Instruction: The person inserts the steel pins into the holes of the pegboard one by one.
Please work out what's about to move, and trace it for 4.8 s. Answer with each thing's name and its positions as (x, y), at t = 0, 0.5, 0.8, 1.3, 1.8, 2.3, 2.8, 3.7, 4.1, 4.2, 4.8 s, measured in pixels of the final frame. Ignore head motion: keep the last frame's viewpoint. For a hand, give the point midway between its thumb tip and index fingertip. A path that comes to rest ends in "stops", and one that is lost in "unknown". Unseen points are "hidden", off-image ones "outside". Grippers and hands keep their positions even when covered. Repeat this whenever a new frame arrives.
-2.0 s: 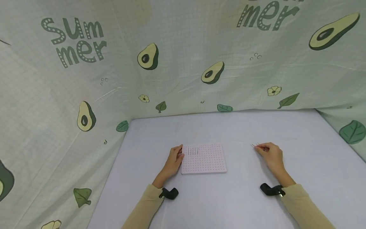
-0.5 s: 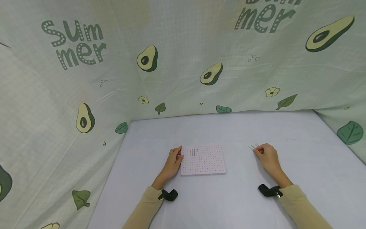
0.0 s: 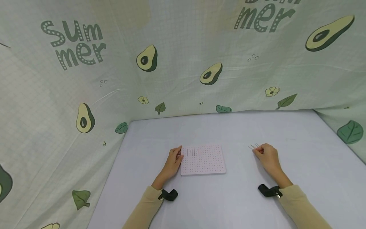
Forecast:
thin steel pin: (251, 148) (250, 148) (250, 145) (245, 142) (238, 145) (228, 145) (215, 148) (202, 150) stops
right hand: (259, 153) (259, 152) (256, 149) (249, 145) (241, 145) (230, 145) (218, 148) (204, 151) stops

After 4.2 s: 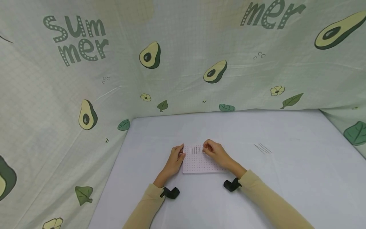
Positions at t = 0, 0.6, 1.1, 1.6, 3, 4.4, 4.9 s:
right hand: (205, 151) (204, 151) (203, 153) (204, 153) (230, 147) (263, 148) (265, 150)

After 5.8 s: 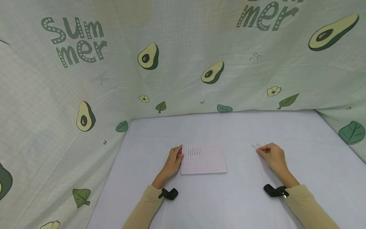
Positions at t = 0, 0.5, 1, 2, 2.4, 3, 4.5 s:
thin steel pin: (254, 147) (254, 147) (253, 147) (243, 139) (234, 142) (217, 146) (202, 151)
right hand: (263, 152) (262, 152) (261, 151) (246, 142) (236, 143) (219, 146) (204, 152)

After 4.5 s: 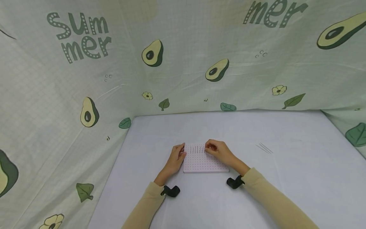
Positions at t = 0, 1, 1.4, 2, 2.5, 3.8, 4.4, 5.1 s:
thin steel pin: (262, 149) (262, 149) (262, 149) hidden hidden (260, 146) (259, 146) (252, 139)
right hand: (207, 151) (215, 149) (226, 147) (246, 142) (258, 142) (267, 149) (266, 149) (256, 139)

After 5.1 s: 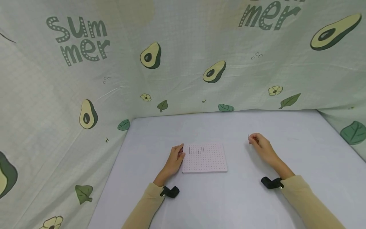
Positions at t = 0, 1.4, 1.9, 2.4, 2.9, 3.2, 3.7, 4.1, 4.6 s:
thin steel pin: (249, 139) (215, 146) (208, 149) stops
right hand: (253, 140) (218, 146) (210, 148) (209, 149) (208, 150) (207, 151) (209, 152) (217, 149) (228, 145)

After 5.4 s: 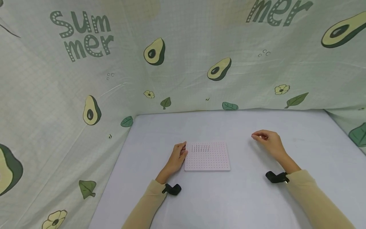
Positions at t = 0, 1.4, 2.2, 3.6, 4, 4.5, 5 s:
thin steel pin: hidden (264, 145) (263, 145) (230, 143) (219, 146) (212, 148) (212, 148)
right hand: (256, 136) (271, 148) (271, 148) (233, 141) (222, 144) (215, 147) (214, 148)

